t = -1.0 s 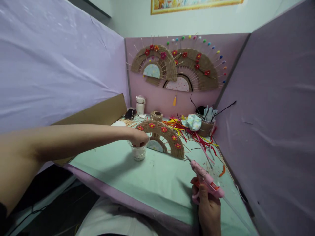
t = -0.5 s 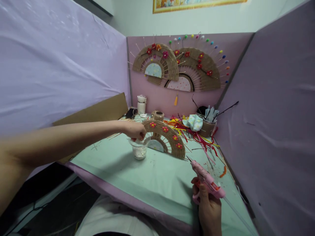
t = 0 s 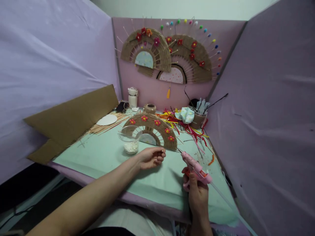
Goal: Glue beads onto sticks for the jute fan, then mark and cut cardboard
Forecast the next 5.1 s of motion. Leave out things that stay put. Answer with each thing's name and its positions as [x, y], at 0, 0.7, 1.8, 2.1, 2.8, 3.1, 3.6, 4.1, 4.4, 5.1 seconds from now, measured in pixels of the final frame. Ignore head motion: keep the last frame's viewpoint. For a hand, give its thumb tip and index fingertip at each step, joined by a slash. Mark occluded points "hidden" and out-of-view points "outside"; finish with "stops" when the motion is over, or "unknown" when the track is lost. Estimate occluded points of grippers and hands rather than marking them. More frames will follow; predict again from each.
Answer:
pink hot glue gun: [196, 168] [188, 166] [188, 168] [188, 168] [188, 168] stops
right hand: [190, 171]/[183, 172] [183, 171]/[178, 173] [183, 174]/[178, 175] [183, 173]/[178, 175] [183, 173]/[177, 173] [182, 175]/[176, 174] stops

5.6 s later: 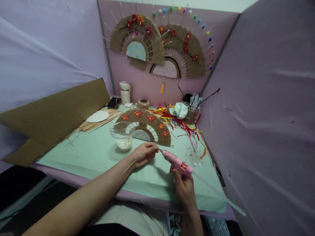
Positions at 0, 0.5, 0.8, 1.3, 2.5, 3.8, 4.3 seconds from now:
pink hot glue gun: [178, 163] [178, 163] [178, 163] [178, 163] [191, 164] [193, 166] [193, 166]
left hand: [159, 147]/[157, 149] [158, 147]/[156, 150] [158, 147]/[156, 150] [158, 147]/[156, 150] [160, 143]/[157, 146] [171, 123]/[170, 121] [170, 122]/[171, 122]
right hand: [174, 168]/[169, 169] [174, 168]/[169, 171] [173, 168]/[169, 171] [173, 168]/[169, 171] [187, 168]/[178, 171] [189, 169]/[181, 171] [189, 169]/[179, 163]

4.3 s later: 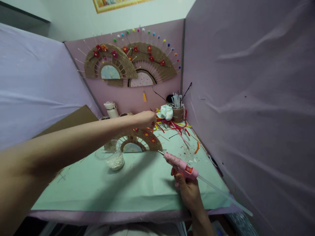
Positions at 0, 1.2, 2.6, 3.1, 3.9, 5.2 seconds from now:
left hand: [152, 129]/[153, 128] [153, 126]/[151, 128] [151, 130]/[152, 130] [155, 125]/[158, 123] [146, 174]/[141, 182] [150, 155]/[151, 156]
right hand: [177, 171]/[169, 168] [176, 172]/[172, 173] stops

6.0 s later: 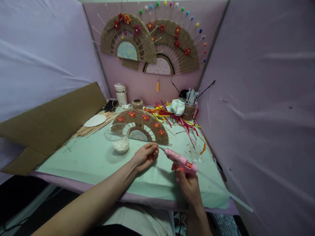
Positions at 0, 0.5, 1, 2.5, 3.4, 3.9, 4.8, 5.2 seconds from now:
pink hot glue gun: [182, 161] [180, 161] [180, 162] [179, 162] [195, 165] stops
small white bead: [157, 146] [158, 147] [158, 147] [157, 147] [175, 124] hidden hidden hidden
left hand: [158, 146]/[156, 146] [159, 146]/[157, 147] [157, 147]/[157, 147] [157, 147]/[157, 147] [176, 125]/[175, 125] [171, 127]/[175, 129] [171, 127]/[172, 131] [169, 126]/[170, 131]
right hand: [177, 167]/[172, 168] [176, 167]/[171, 170] [175, 167]/[171, 170] [174, 167]/[171, 170] [189, 169]/[181, 169] [187, 169]/[180, 170] stops

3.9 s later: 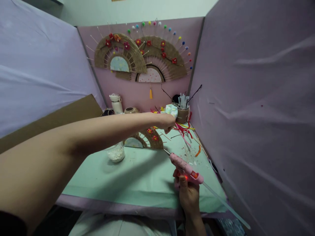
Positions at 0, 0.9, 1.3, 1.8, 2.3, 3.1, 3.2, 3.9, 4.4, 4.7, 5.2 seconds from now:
left hand: [164, 132]/[167, 134] [163, 132]/[165, 135] stops

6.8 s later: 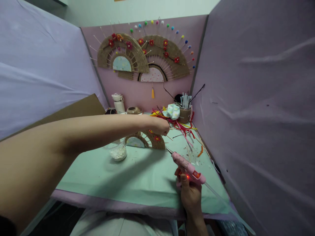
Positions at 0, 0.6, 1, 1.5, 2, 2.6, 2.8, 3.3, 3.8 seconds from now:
left hand: [163, 133]/[160, 137] [163, 133]/[165, 137] [163, 132]/[166, 136] [164, 131]/[169, 136] [163, 131]/[174, 133] [165, 132]/[177, 129] [165, 130]/[176, 127] [171, 123]/[174, 122] [174, 106]/[172, 102]

